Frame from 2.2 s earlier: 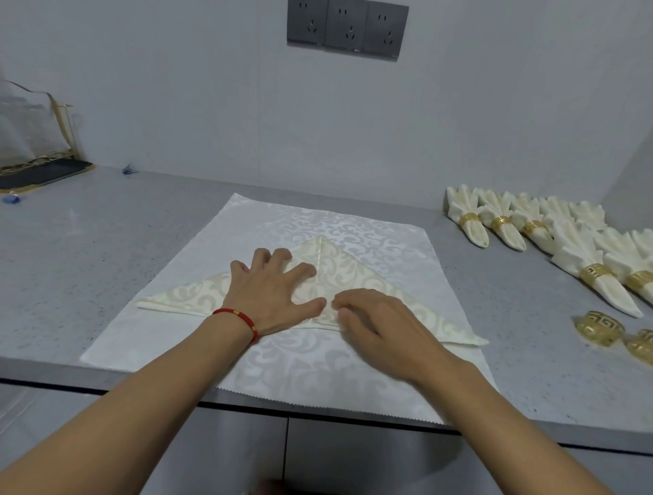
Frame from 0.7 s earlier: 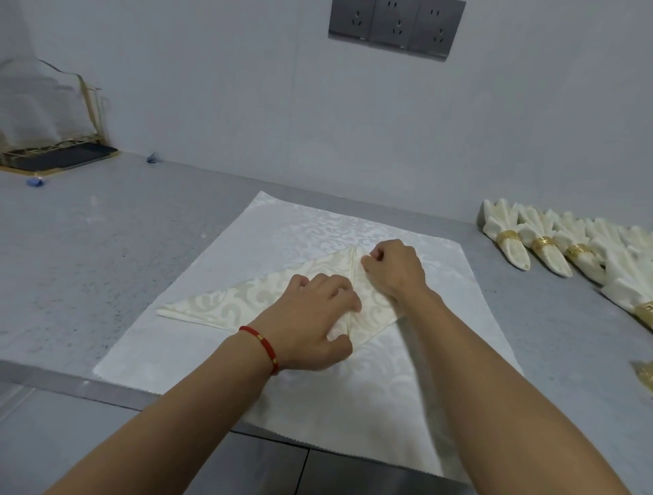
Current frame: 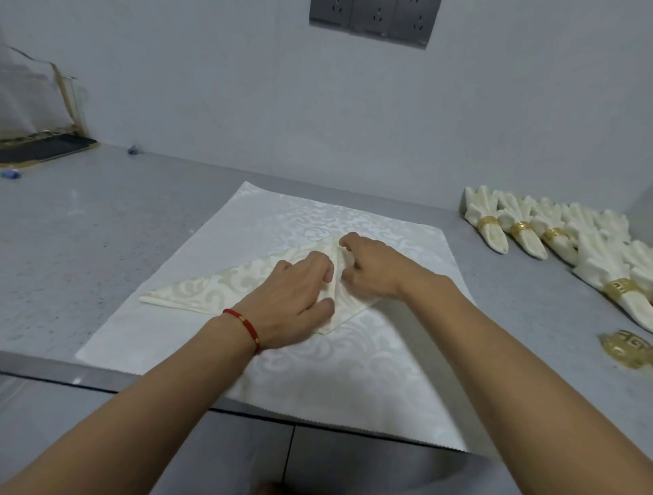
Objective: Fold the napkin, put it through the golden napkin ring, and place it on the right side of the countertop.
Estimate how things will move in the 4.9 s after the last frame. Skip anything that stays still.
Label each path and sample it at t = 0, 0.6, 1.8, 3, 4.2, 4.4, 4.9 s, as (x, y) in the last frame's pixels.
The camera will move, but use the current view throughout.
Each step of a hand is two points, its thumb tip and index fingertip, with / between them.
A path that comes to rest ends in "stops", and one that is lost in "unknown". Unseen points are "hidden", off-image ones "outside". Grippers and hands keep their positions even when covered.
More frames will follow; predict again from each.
cream patterned napkin: (321, 281) (317, 290) (331, 276) (352, 286) (399, 289) stops
left hand: (325, 299)/(325, 284) (290, 290)/(316, 275) (295, 252)/(288, 254) (331, 261)/(318, 258) (334, 272)/(346, 275) (334, 271)/(345, 276) (341, 276)/(363, 271)
right hand: (349, 268)/(346, 247) (319, 306)/(326, 271) (338, 311)/(340, 290) (344, 240)/(343, 242) (452, 279)/(449, 278) (451, 276)/(448, 274) (452, 285)/(450, 282)

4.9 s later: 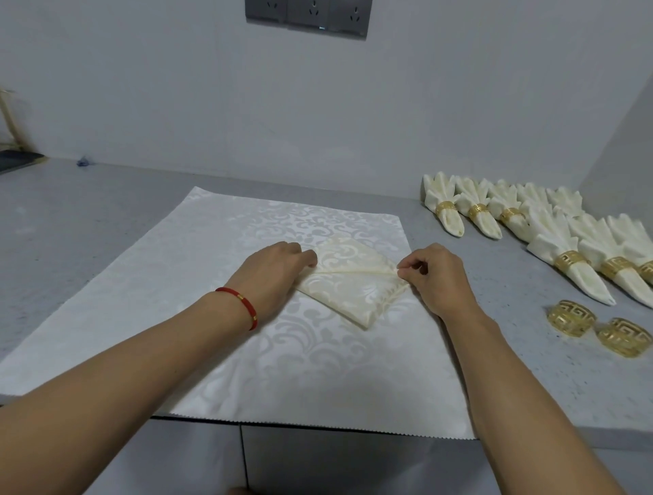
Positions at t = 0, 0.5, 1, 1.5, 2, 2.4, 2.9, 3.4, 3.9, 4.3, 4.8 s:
cream patterned napkin: (352, 280) (345, 281) (346, 280) (344, 273) (343, 274) (336, 275) (335, 271) (340, 278) (355, 284) (362, 281) (367, 281)
left hand: (288, 271)/(309, 264) (288, 273)/(303, 275) (281, 281)/(296, 279) (292, 268)/(294, 272) (300, 264)/(294, 268) (318, 265)/(303, 262) (308, 254)/(297, 255) (290, 279)/(301, 278) (321, 260)/(317, 271) (324, 273)/(320, 258) (325, 269)/(326, 265)
right hand: (403, 271)/(400, 269) (381, 288)/(371, 291) (356, 324)/(380, 304) (369, 271)/(398, 291) (387, 291)/(381, 285) (340, 222)/(341, 235) (347, 234)/(354, 252) (363, 243)/(353, 235) (355, 280)/(354, 278) (352, 283)/(348, 261) (349, 283)/(359, 273)

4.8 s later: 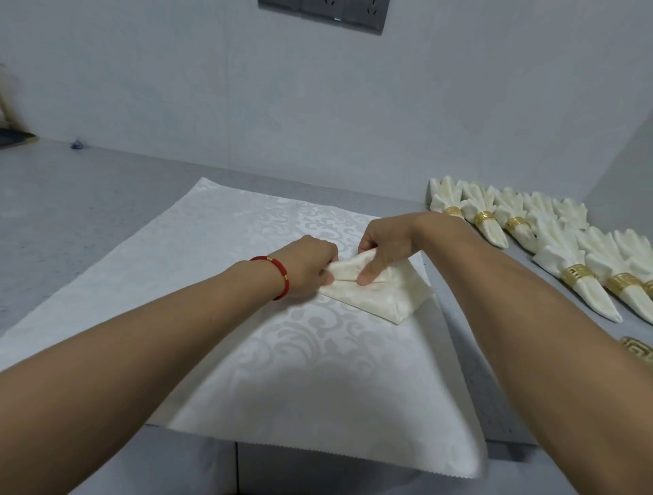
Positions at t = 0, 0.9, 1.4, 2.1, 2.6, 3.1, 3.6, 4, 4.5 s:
cream patterned napkin: (373, 287) (352, 332) (375, 327) (385, 333) (382, 316) (329, 212) (339, 230) (353, 267) (375, 315)
golden napkin ring: (582, 335) (582, 335) (582, 335) (582, 335) (503, 336) (381, 337) (369, 278) (365, 301) (371, 321)
left hand: (330, 271)/(331, 267) (321, 332)/(327, 330) (323, 315)/(330, 305) (358, 316)/(355, 307) (361, 307)/(363, 318) (330, 235)/(334, 234) (346, 282)/(361, 265) (358, 256)/(364, 255) (343, 287)/(349, 278)
right hand: (356, 288)/(365, 277) (380, 322)/(384, 316) (386, 315)/(400, 303) (420, 283)/(446, 309) (530, 314)/(531, 292) (364, 331)/(384, 307) (349, 284)/(376, 255) (340, 306)/(376, 274) (390, 277)/(402, 262)

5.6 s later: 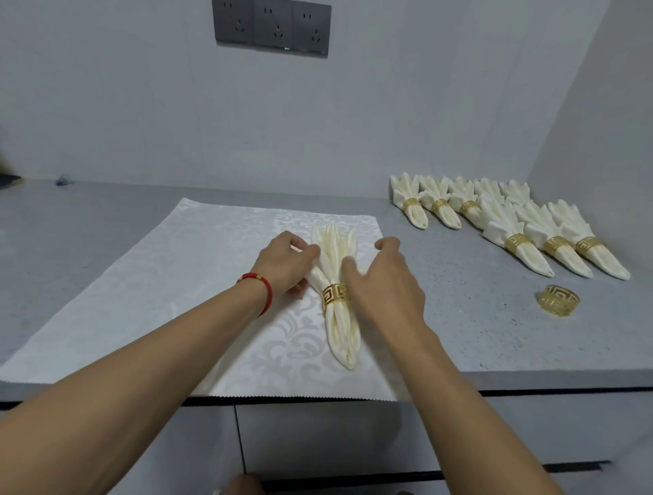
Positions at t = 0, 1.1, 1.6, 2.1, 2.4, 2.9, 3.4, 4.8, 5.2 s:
cream patterned napkin: (336, 289) (473, 226) (476, 235) stops
white patterned napkin: (235, 274) (235, 274) (235, 274) (235, 274) (248, 297) (249, 311) (284, 271) (288, 268) (289, 268)
golden napkin ring: (336, 295) (480, 240) stops
left hand: (314, 248)/(306, 251) (394, 280)/(390, 278) (390, 281)/(387, 271) (334, 342)/(332, 316) (173, 385)/(221, 348) (98, 309)/(108, 312) (169, 232)/(162, 241) (172, 234)/(168, 238) (172, 231)/(169, 232)
right hand: (350, 253)/(381, 241) (474, 242)/(499, 239) (422, 255)/(421, 254) (394, 370)/(389, 316) (425, 361)/(407, 341) (419, 297)/(444, 324) (404, 237)/(425, 254) (398, 245)/(411, 257) (399, 242)/(413, 255)

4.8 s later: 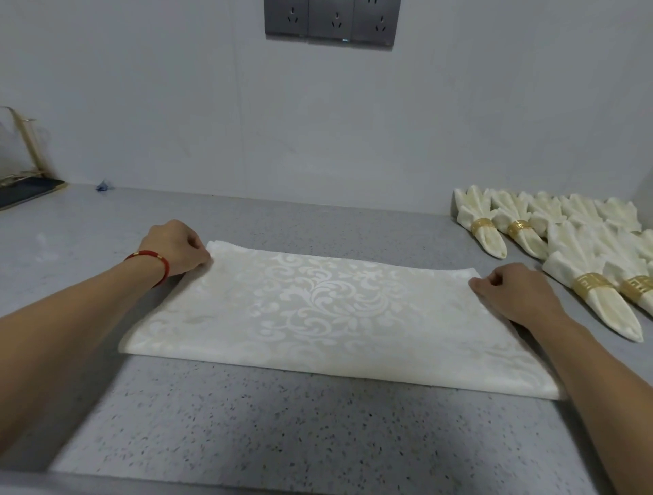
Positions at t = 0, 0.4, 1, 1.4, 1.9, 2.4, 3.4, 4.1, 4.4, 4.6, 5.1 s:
white patterned napkin: (342, 314) (341, 312) (337, 323) (337, 323) (337, 323) (353, 316) (362, 336) (376, 335) (384, 324) (384, 324) (357, 320)
left hand: (206, 256)/(201, 260) (206, 251)/(203, 253) (309, 326)/(308, 289) (243, 306)/(234, 274) (238, 310)/(228, 287) (213, 260)/(210, 254) (282, 339)/(289, 313) (286, 352)/(286, 311) (290, 346)/(290, 305) (304, 313)/(299, 312) (332, 335)/(323, 306)
right hand: (473, 282)/(492, 299) (475, 278)/(492, 296) (345, 328)/(358, 295) (453, 343)/(473, 311) (266, 335)/(268, 299) (269, 337)/(270, 300) (327, 330)/(321, 329) (312, 294)/(317, 281) (297, 305)/(304, 276) (304, 304)/(305, 274) (463, 277)/(464, 262)

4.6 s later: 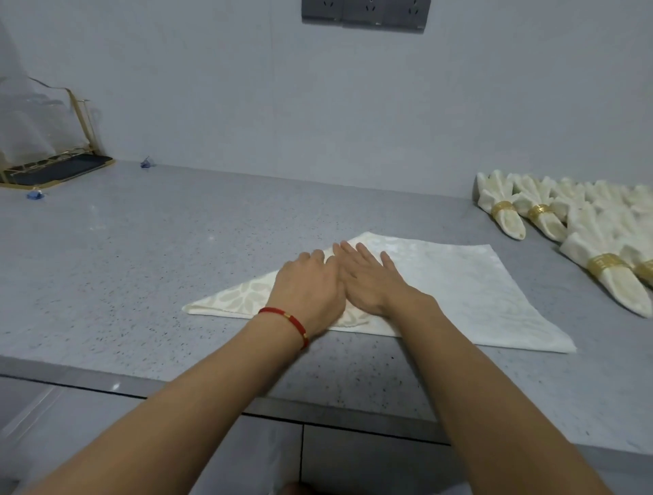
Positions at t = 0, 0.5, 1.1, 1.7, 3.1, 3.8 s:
white patterned napkin: (408, 286) (379, 289) (375, 297) (377, 297) (364, 277) (344, 273)
left hand: (336, 274)/(331, 274) (360, 294)/(351, 272) (361, 294)/(351, 269) (373, 294)/(369, 287) (380, 325)/(377, 296) (381, 301)/(386, 298)
right hand: (334, 269)/(334, 244) (483, 254)/(484, 241) (398, 301)/(388, 298) (394, 328)/(381, 325) (411, 221)/(411, 231) (392, 235)/(394, 244)

